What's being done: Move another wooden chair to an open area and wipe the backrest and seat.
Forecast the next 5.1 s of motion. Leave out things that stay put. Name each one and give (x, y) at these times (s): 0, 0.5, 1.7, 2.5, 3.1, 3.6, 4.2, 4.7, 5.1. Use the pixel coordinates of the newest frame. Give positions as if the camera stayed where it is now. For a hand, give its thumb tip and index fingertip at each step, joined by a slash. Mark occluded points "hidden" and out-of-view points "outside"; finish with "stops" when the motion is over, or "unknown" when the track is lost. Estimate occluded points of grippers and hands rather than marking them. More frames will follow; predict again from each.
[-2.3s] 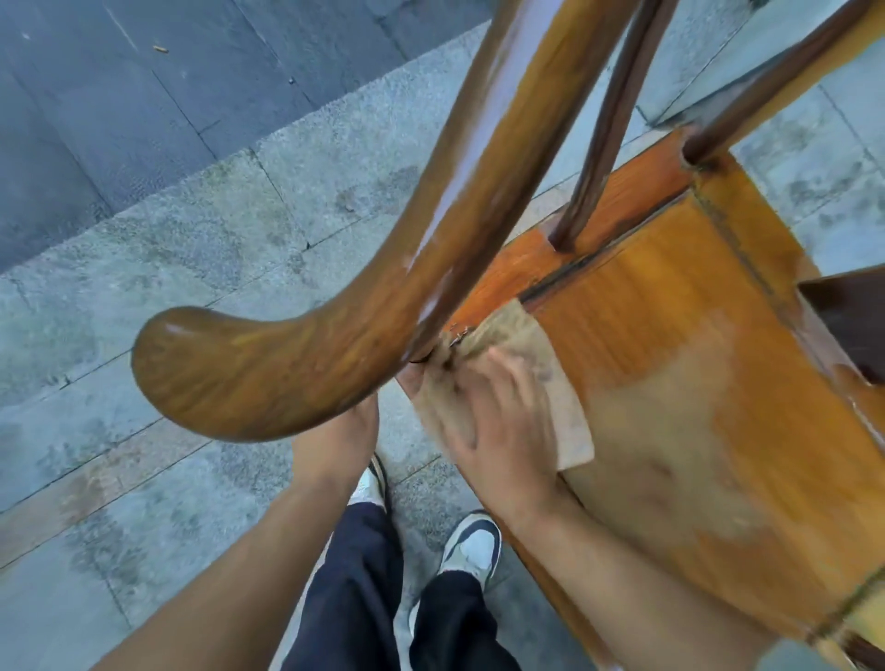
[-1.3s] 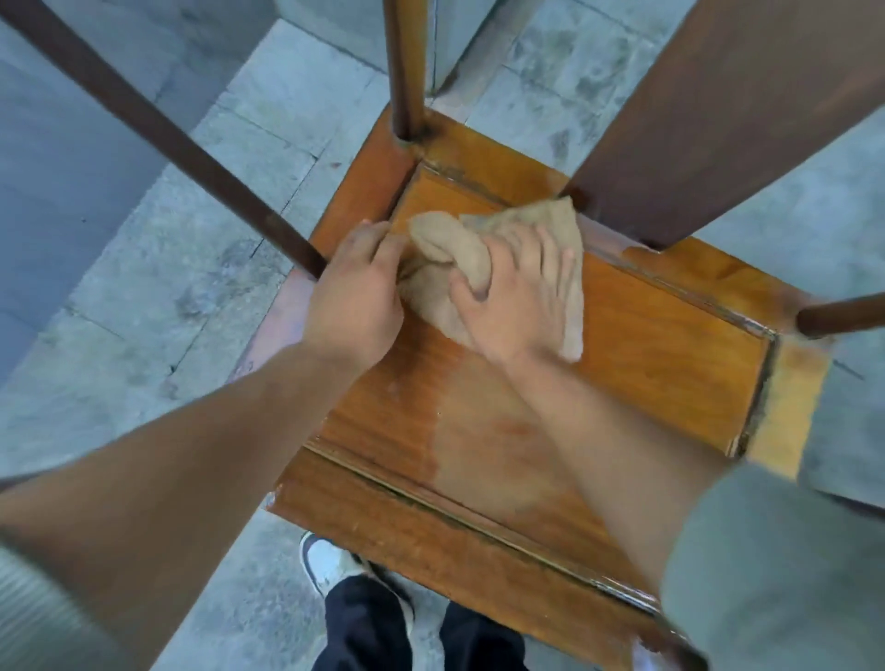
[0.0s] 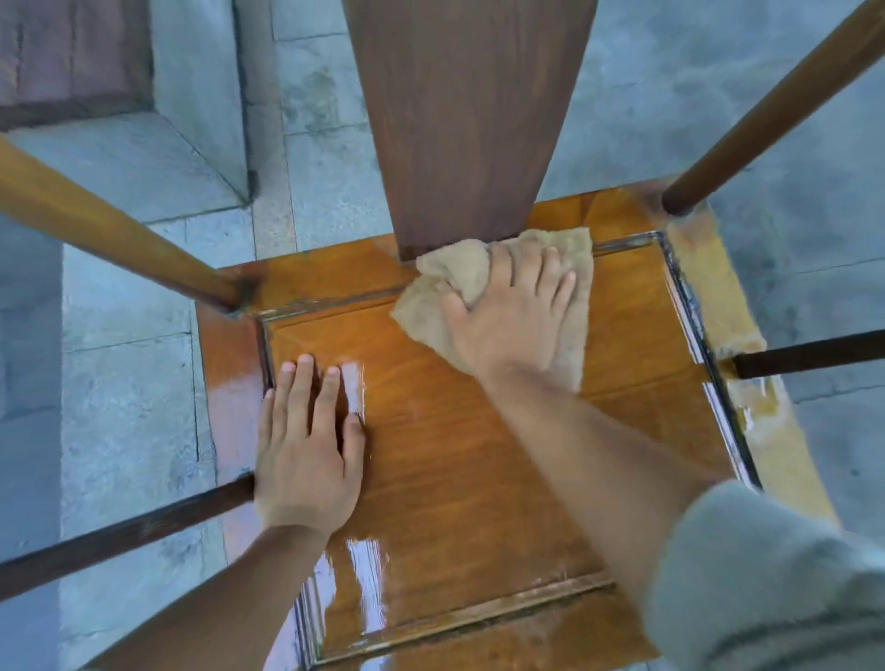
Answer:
beige wiping cloth: (491, 302) (549, 368) (408, 626) (699, 576) (734, 552) (786, 449) (668, 412) (730, 259) (622, 264)
left hand: (344, 411)/(323, 369) (361, 409)/(356, 363) (534, 430)/(577, 407) (639, 429)/(659, 405) (643, 425)/(655, 404) (657, 364)/(681, 338) (616, 311)/(627, 294) (570, 311)/(599, 287) (477, 362)/(512, 345)
right hand: (451, 291)/(501, 249) (513, 380)/(555, 328) (345, 636)/(428, 606) (677, 562)/(692, 562) (702, 524)/(729, 517) (802, 386)/(822, 420) (611, 370)/(663, 352) (740, 207)/(741, 241) (562, 241)/(584, 211)

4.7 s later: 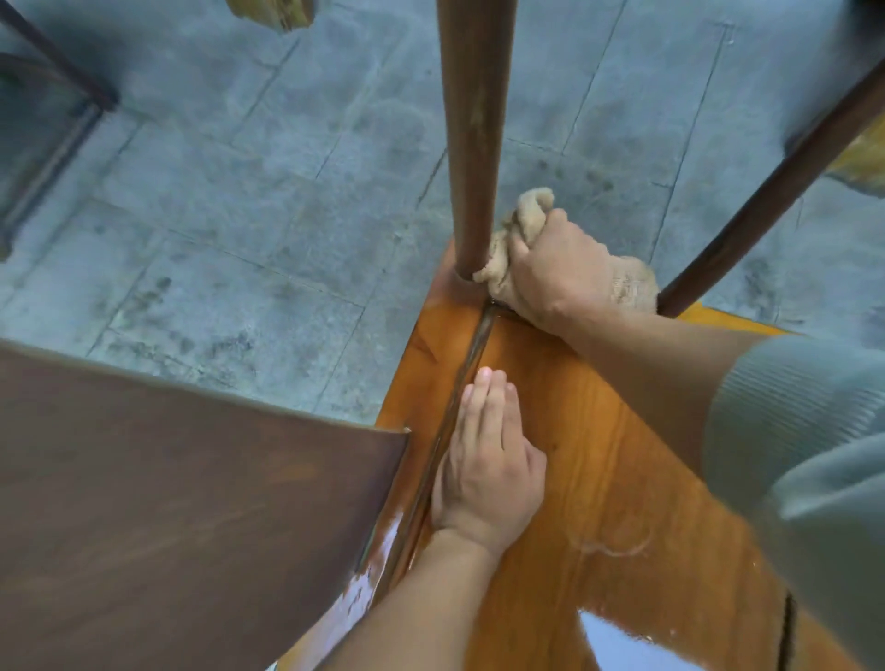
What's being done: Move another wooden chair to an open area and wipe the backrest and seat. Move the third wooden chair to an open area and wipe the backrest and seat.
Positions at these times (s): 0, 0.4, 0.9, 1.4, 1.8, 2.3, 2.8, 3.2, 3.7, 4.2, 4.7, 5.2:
beige wiping cloth: (553, 263) (503, 368) (602, 460) (624, 623) outside outside hidden hidden hidden hidden outside outside
left hand: (514, 439)/(507, 391) (511, 580)/(511, 517) (521, 650)/(509, 564) outside outside outside unknown
right hand: (517, 230)/(542, 241) (447, 407)/(430, 356) (543, 517)/(531, 434) (571, 619)/(551, 548) outside outside unknown

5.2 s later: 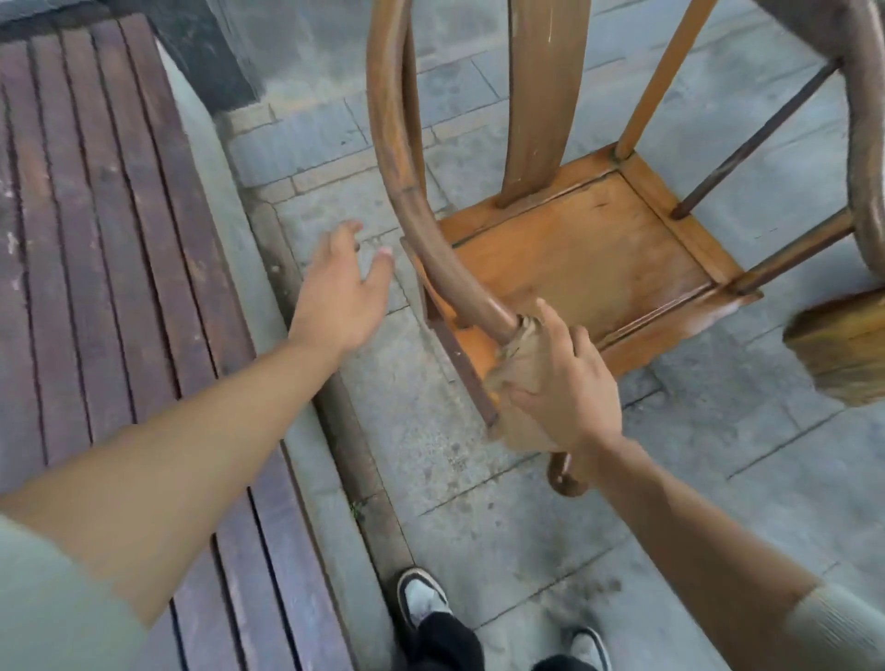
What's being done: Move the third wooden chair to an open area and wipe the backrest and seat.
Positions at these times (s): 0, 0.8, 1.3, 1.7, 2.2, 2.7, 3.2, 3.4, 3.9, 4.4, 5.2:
beige wiping cloth: (523, 387) (352, 14) outside outside outside outside outside (862, 37) (865, 195) (883, 240) (733, 258)
left hand: (382, 250)/(358, 229) outside outside outside outside outside/(867, 20) outside/(844, 143) outside/(865, 194) (864, 323)/(856, 310) (854, 348)/(831, 296) (723, 349)/(730, 342)
right hand: (503, 391)/(547, 301) (329, 10)/outside outside outside outside outside outside/(860, 19) outside/(878, 92) outside/(859, 241) outside/(871, 295) (706, 271)/(689, 252)

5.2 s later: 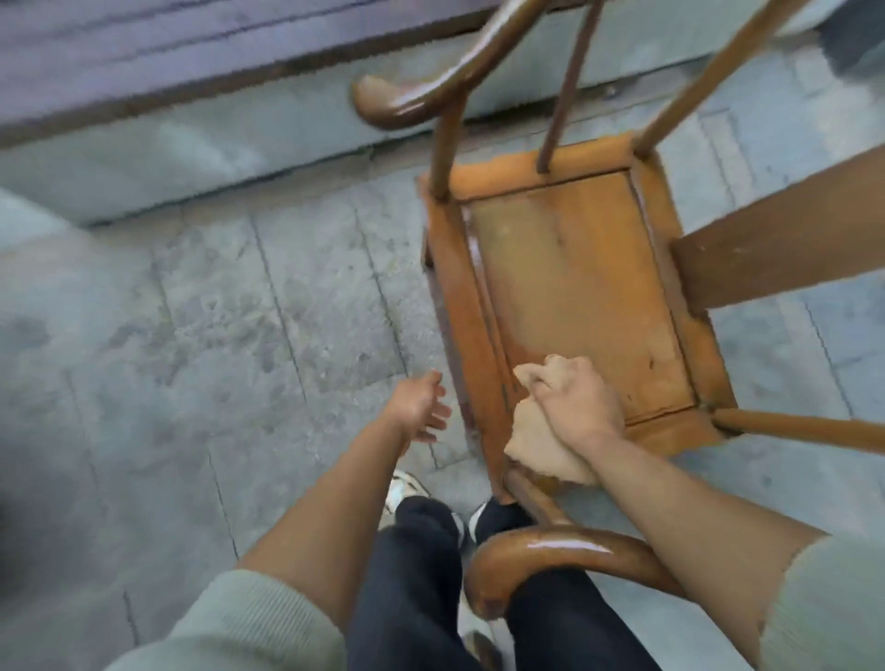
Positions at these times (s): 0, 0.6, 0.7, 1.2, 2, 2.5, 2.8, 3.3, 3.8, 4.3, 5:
beige wiping cloth: (546, 422) (610, 414) (612, 411) (669, 373) (676, 350) (642, 266) (642, 228) (672, 192) (618, 183) (588, 148) (570, 238)
left hand: (439, 374)/(448, 398) (493, 294)/(486, 310) (499, 297)/(489, 312) (593, 268)/(589, 270) (642, 217)/(659, 205) (606, 162)/(602, 140) (619, 158)/(596, 152) (611, 155)/(594, 149) (591, 149)/(589, 162) (491, 153)/(491, 167) (603, 166)/(606, 175)
right hand: (532, 380)/(561, 378) (640, 370)/(666, 401) (649, 372)/(662, 402) (701, 354)/(713, 370) (690, 338)/(701, 355) (628, 260)/(654, 250) (644, 231)/(661, 217) (672, 168)/(683, 182) (614, 159)/(630, 168) (562, 139)/(578, 121) (548, 234)/(563, 223)

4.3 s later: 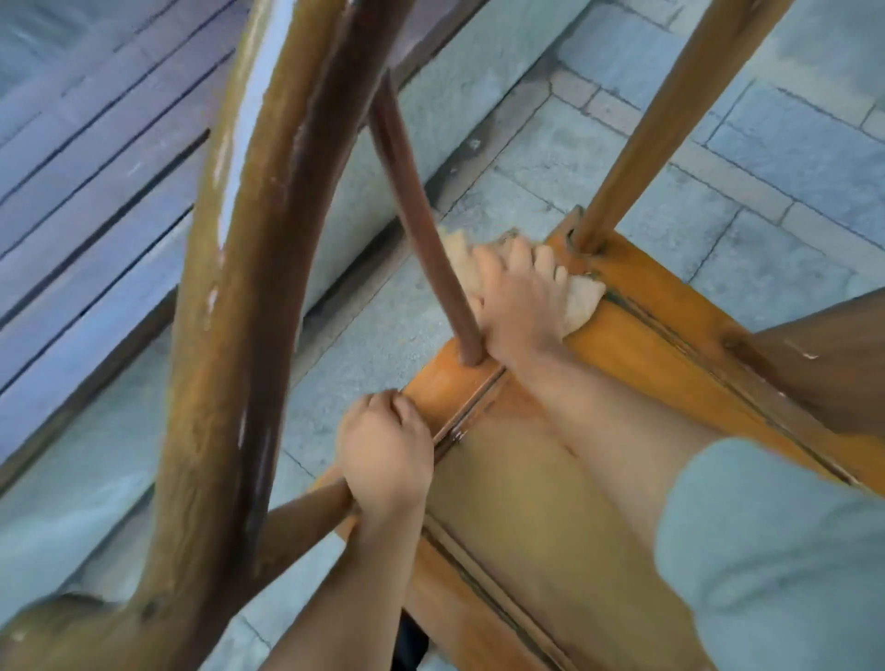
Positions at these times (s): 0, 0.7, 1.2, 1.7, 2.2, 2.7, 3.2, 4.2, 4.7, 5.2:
beige wiping cloth: (519, 284) (584, 437) (577, 472) (560, 514) (486, 463) (456, 531) (468, 511) (504, 616) outside (686, 540)
left hand: (391, 398)/(405, 402) (580, 349)/(592, 351) (620, 353)/(671, 332) (579, 402)/(681, 344) (582, 387)/(686, 346) (548, 458)/(657, 425) (577, 453)/(670, 422) (654, 454)/(729, 462) (651, 449)/(731, 462) (678, 428)/(707, 448)
right hand: (476, 293)/(482, 257) (550, 452)/(557, 414) (534, 491)/(563, 441) (520, 517)/(548, 466) (472, 447)/(477, 413) (386, 545)/(398, 515) (404, 507)/(431, 480) (475, 563)/(525, 564) outside (681, 474)/(731, 508)

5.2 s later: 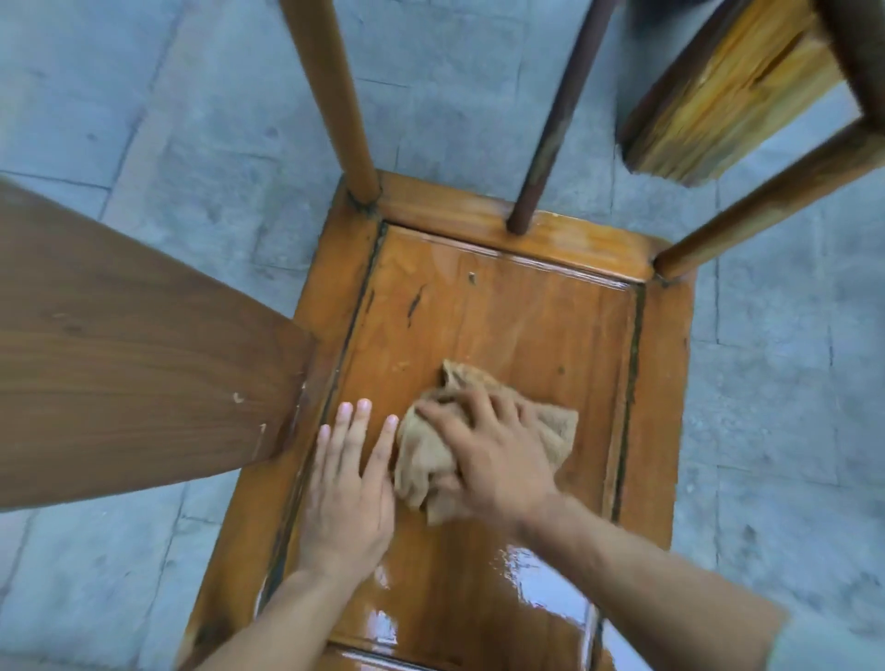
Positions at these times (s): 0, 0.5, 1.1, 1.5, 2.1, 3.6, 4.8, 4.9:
beige wiping cloth: (473, 436) (411, 417) (665, 309) (581, 237) (521, 284) (672, 318) (460, 337) (492, 436)
left hand: (381, 469)/(384, 422) (383, 504)/(370, 502) (527, 372)/(500, 323) (527, 366)/(503, 310) (540, 377)/(499, 322) (560, 438)/(558, 387) (543, 557)/(469, 533) (574, 580)/(501, 558)
right hand: (424, 468)/(427, 400) (381, 459)/(381, 400) (646, 301)/(685, 297) (565, 223)/(582, 195) (505, 300)/(509, 259) (657, 319)/(679, 299) (421, 378)/(441, 321) (489, 491)/(460, 422)

